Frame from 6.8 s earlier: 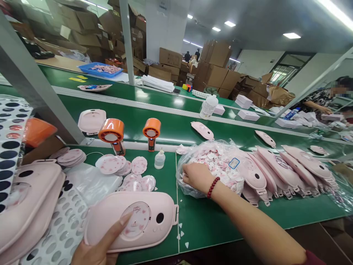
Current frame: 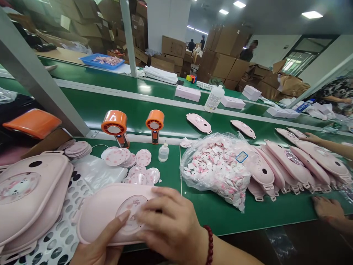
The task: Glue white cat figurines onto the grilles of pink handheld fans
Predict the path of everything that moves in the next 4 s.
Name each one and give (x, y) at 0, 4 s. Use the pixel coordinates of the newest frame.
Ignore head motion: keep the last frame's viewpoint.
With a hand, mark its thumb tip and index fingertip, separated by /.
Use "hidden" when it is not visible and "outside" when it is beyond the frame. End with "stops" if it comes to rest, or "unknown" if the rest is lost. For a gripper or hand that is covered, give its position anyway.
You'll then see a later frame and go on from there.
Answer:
pink oval plastic shell with round floral panel: (122, 213) (143, 199)
left hand: (135, 216)/(123, 203) (146, 192)/(134, 182)
right hand: (136, 234)/(135, 221) (153, 192)/(147, 195)

